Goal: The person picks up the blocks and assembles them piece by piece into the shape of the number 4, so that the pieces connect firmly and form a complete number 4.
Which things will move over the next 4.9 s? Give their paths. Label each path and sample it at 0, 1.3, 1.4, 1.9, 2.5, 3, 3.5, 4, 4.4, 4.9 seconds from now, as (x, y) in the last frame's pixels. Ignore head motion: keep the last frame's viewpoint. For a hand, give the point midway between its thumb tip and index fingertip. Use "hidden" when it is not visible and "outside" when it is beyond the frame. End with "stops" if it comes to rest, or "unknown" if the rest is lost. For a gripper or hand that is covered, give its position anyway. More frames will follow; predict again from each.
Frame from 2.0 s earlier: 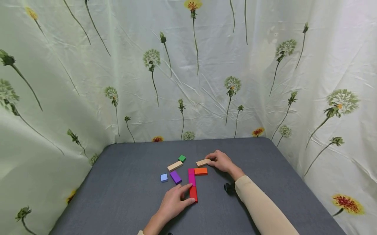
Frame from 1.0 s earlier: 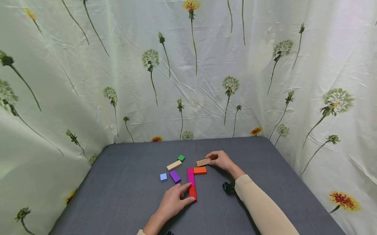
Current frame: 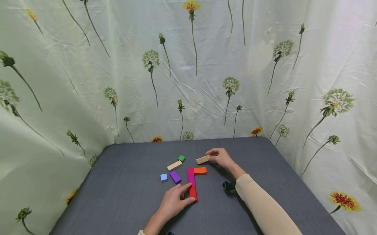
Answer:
plain wooden rectangular block: (203, 159) (196, 155) (195, 155) (193, 156) (191, 159) (190, 160) stops
right hand: (206, 158) (195, 149) (194, 149) (191, 149) (189, 151) (188, 154) (187, 155) (187, 156) stops

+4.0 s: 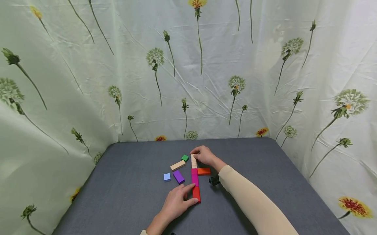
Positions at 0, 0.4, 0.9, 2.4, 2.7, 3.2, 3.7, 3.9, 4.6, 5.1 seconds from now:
left hand: (196, 194) (196, 194) (196, 194) (195, 193) (195, 193) (195, 192) (195, 191) (195, 190) (185, 183) (180, 179)
right hand: (190, 156) (190, 157) (190, 158) (200, 166) (200, 172) (200, 177) stops

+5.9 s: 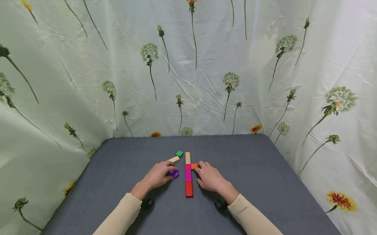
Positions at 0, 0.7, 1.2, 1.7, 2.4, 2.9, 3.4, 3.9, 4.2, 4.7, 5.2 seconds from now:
purple rectangular block: (173, 173) (173, 172) (174, 170) (177, 167) stops
left hand: (173, 175) (174, 174) (174, 171) (178, 169) (179, 170) (179, 169) (180, 169) (179, 169) (179, 169) (177, 162) (175, 153)

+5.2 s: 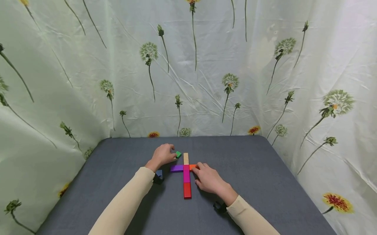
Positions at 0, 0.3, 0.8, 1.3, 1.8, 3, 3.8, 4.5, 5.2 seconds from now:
small green square block: (177, 154) (177, 154) (178, 153) (178, 154) (177, 153) (175, 156) (169, 162) (167, 167) (167, 168)
left hand: (174, 153) (176, 155) (177, 157) (177, 157) (176, 155) (174, 159) (168, 165) (166, 169) (168, 171)

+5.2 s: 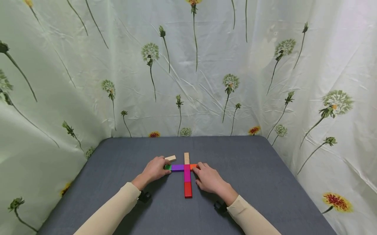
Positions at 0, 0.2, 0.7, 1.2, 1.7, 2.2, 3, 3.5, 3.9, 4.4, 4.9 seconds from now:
left hand: (169, 171) (170, 171) (171, 171) (171, 170) (166, 160) (165, 158) (166, 162) (166, 162) (167, 159) (165, 153) (164, 156)

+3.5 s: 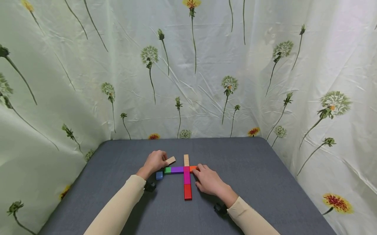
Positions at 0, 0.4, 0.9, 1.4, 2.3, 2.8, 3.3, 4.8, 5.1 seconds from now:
left hand: (166, 164) (167, 161) (165, 155) (164, 158) (163, 159) (164, 159) (164, 159) (162, 156) (161, 161)

